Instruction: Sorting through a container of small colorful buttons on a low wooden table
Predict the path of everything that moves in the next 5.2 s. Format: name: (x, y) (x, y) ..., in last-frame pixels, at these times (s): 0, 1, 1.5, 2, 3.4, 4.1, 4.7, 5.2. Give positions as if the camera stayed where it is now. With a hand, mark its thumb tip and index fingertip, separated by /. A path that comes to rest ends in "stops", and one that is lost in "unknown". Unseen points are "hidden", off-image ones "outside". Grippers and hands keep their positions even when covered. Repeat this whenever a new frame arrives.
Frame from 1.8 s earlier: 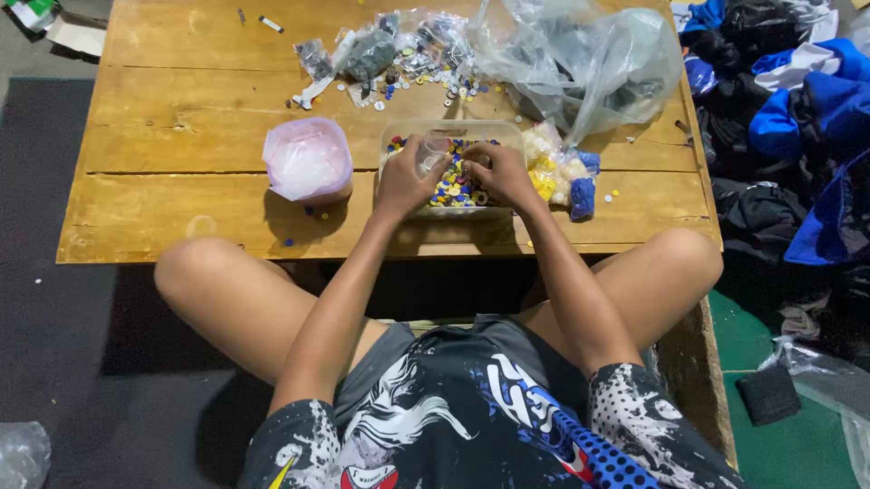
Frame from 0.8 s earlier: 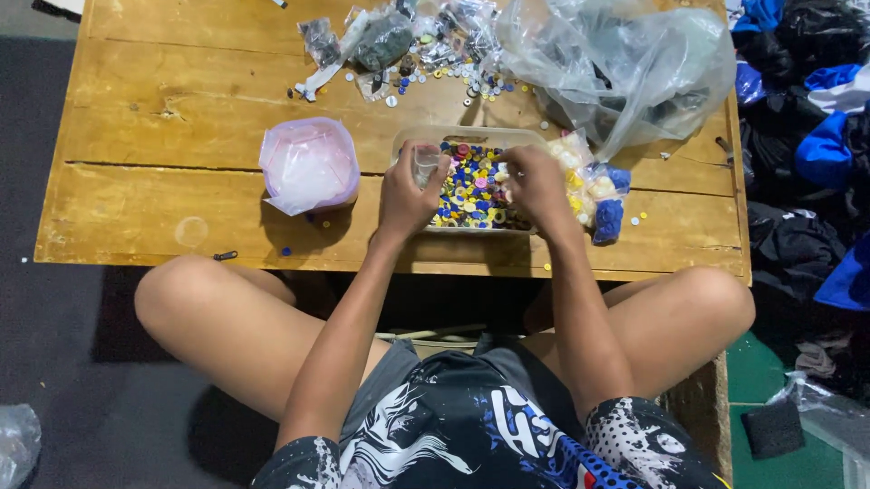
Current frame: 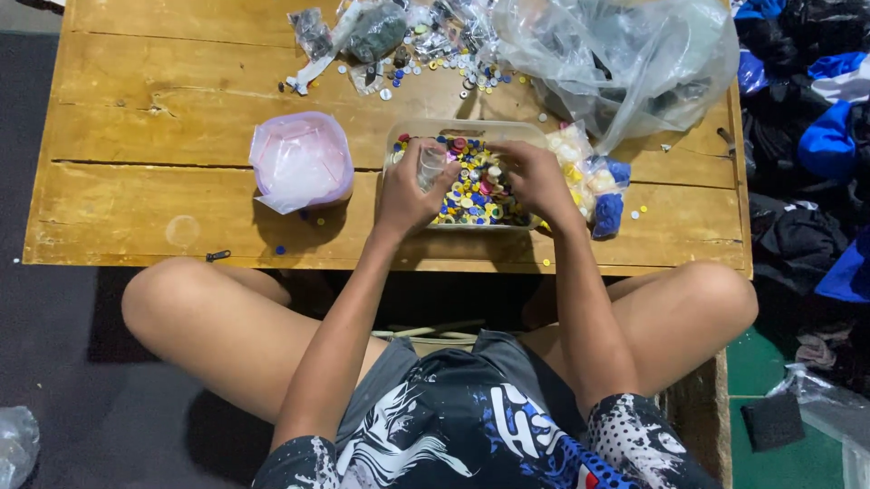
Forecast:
small clear plastic bag: (431, 166) (449, 177) (401, 152) (399, 149) (414, 161) (408, 158) (440, 166) (442, 166)
left hand: (462, 165)/(442, 156) (461, 196)/(452, 173) (422, 142)/(412, 138) (420, 138)/(416, 135) (436, 157)/(422, 143) (431, 151)/(417, 137) (465, 171)/(448, 154) (463, 173)/(449, 155)
right hand: (500, 167)/(483, 148) (463, 170)/(456, 160) (431, 183)/(421, 168) (484, 165)/(475, 162) (502, 174)/(487, 163) (454, 172)/(436, 165) (480, 169)/(475, 164) (486, 166)/(479, 151)

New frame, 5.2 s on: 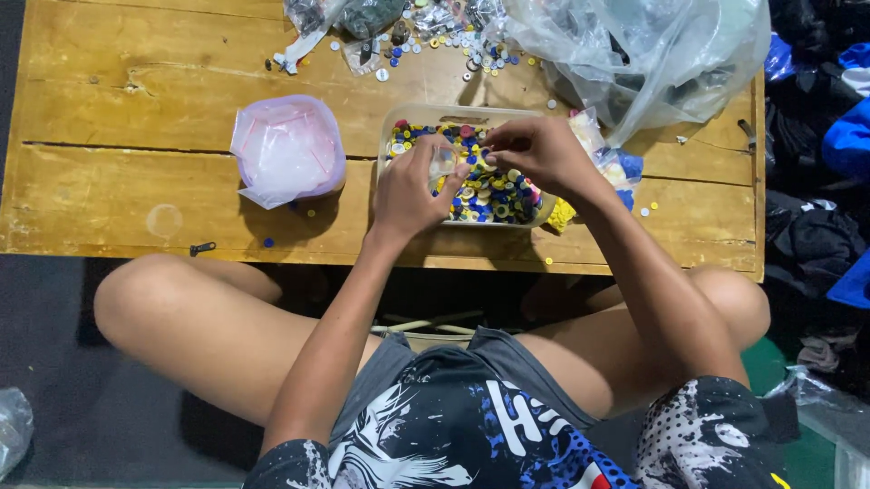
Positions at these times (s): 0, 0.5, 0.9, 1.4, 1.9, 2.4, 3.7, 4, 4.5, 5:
small clear plastic bag: (442, 162) (447, 166) (446, 169) (435, 166) (435, 164) (435, 168) (421, 162) (421, 161) (423, 163) (434, 169)
left hand: (465, 171)/(450, 150) (468, 177)/(456, 153) (470, 170)/(460, 158) (461, 156)/(450, 153) (461, 156)/(450, 153) (462, 158)/(451, 155) (449, 148)/(443, 145) (450, 147)/(442, 146) (452, 149)/(444, 146) (462, 155)/(450, 150)
right hand: (490, 161)/(482, 144) (499, 147)/(490, 139) (501, 138)/(490, 128) (475, 183)/(465, 161) (498, 157)/(483, 144) (471, 210)/(469, 193) (473, 192)/(459, 184) (500, 169)/(485, 162) (479, 179)/(464, 170) (477, 181)/(477, 172)

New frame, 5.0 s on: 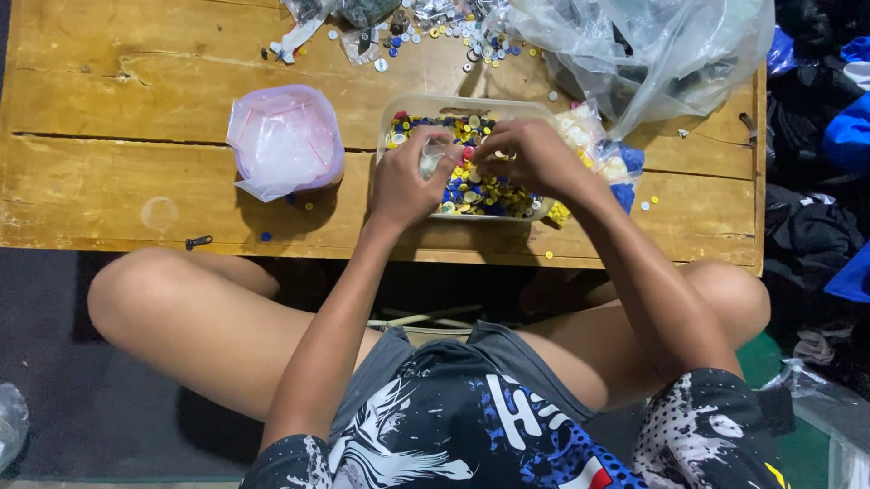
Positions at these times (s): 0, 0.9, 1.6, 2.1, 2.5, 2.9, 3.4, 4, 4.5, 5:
right hand: (477, 173)/(477, 164) (463, 179)/(458, 141) (516, 147)/(512, 138) (479, 167)/(464, 155) (500, 146)/(486, 131) (478, 200)/(467, 163) (493, 151)/(484, 143) (497, 173)/(487, 152) (486, 172)/(483, 160) (482, 178)/(473, 164)

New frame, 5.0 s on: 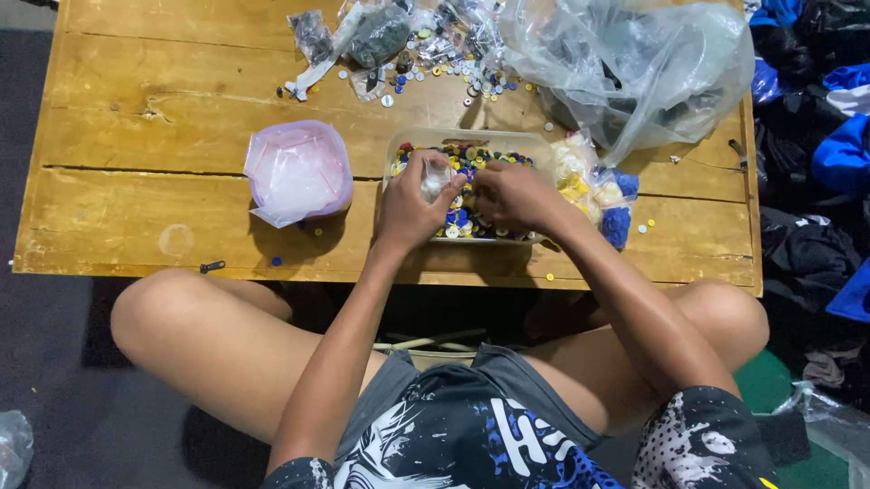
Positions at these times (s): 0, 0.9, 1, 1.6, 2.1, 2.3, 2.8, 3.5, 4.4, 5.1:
small clear plastic bag: (435, 179) (424, 174) (420, 174) (414, 168) (386, 151) (385, 153) (375, 150) (378, 150) (443, 186) (372, 154)
left hand: (466, 178)/(444, 166) (453, 165)/(433, 156) (452, 163)/(431, 155) (438, 157)/(433, 162) (414, 142)/(406, 139) (414, 146)/(405, 141) (405, 140)/(399, 136) (407, 139)/(398, 133) (465, 189)/(450, 178) (396, 132)/(397, 145)
right hand: (484, 203)/(476, 190) (477, 206)/(476, 196) (470, 204)/(468, 197) (484, 199)/(471, 192) (441, 222)/(431, 215) (458, 209)/(446, 201) (461, 171)/(454, 170) (416, 184)/(413, 174) (464, 148)/(457, 145) (400, 187)/(413, 193)

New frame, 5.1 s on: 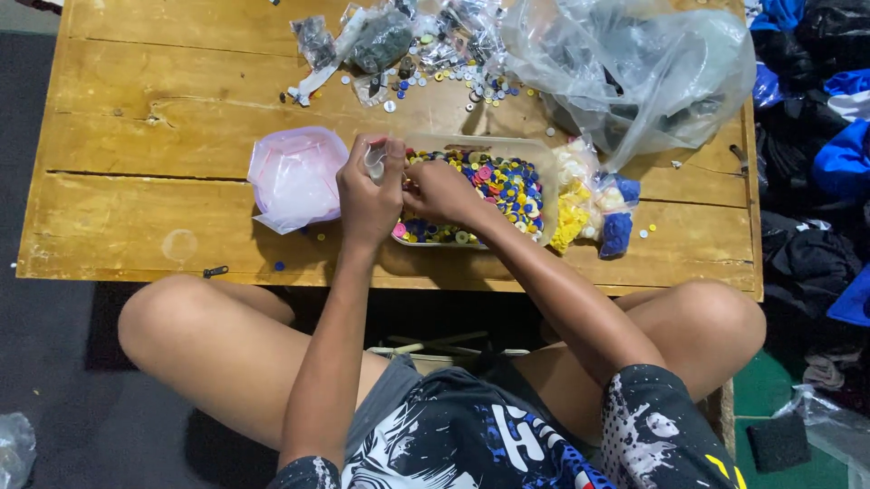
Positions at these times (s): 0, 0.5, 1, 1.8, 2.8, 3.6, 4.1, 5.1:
small clear plastic bag: (375, 160) (369, 161) (370, 160) (397, 171) (375, 160) (413, 182) (451, 195) (453, 195)
left hand: (399, 138)/(400, 151) (392, 138)/(395, 152) (387, 136)/(393, 152) (430, 159)/(411, 159) (403, 145)/(399, 149) (445, 169)/(436, 170) (457, 213)/(456, 193) (468, 211)/(460, 195)
right hand: (401, 191)/(415, 196) (403, 211)/(403, 202) (425, 189)/(423, 184) (434, 169)/(432, 167) (441, 193)/(430, 175) (475, 201)/(465, 184) (466, 179)/(460, 165) (500, 161)/(492, 148)

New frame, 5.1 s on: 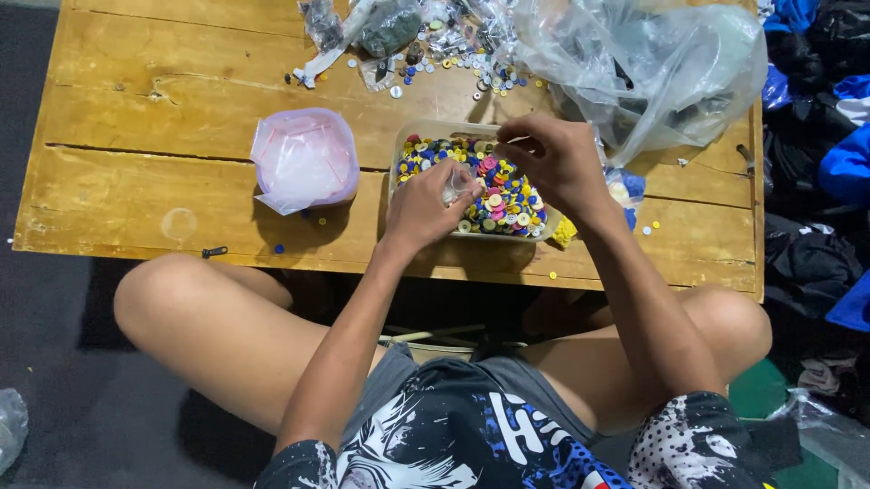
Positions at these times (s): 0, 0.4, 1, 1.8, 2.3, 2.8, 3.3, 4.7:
small clear plastic bag: (458, 183) (448, 178) (432, 156) (418, 147) (408, 150) (404, 153) (407, 149) (446, 168)
left hand: (472, 200)/(465, 183) (474, 191)/(462, 173) (452, 175)/(432, 129) (435, 159)/(423, 122) (435, 150)/(418, 124) (432, 150)/(418, 131) (425, 140)/(424, 140) (452, 180)/(450, 157)
right hand: (507, 149)/(500, 136) (497, 152)/(491, 141) (476, 205)/(462, 179) (498, 178)/(482, 168) (430, 227)/(432, 222) (476, 199)/(464, 191) (418, 214)/(420, 207) (473, 141)/(460, 131)

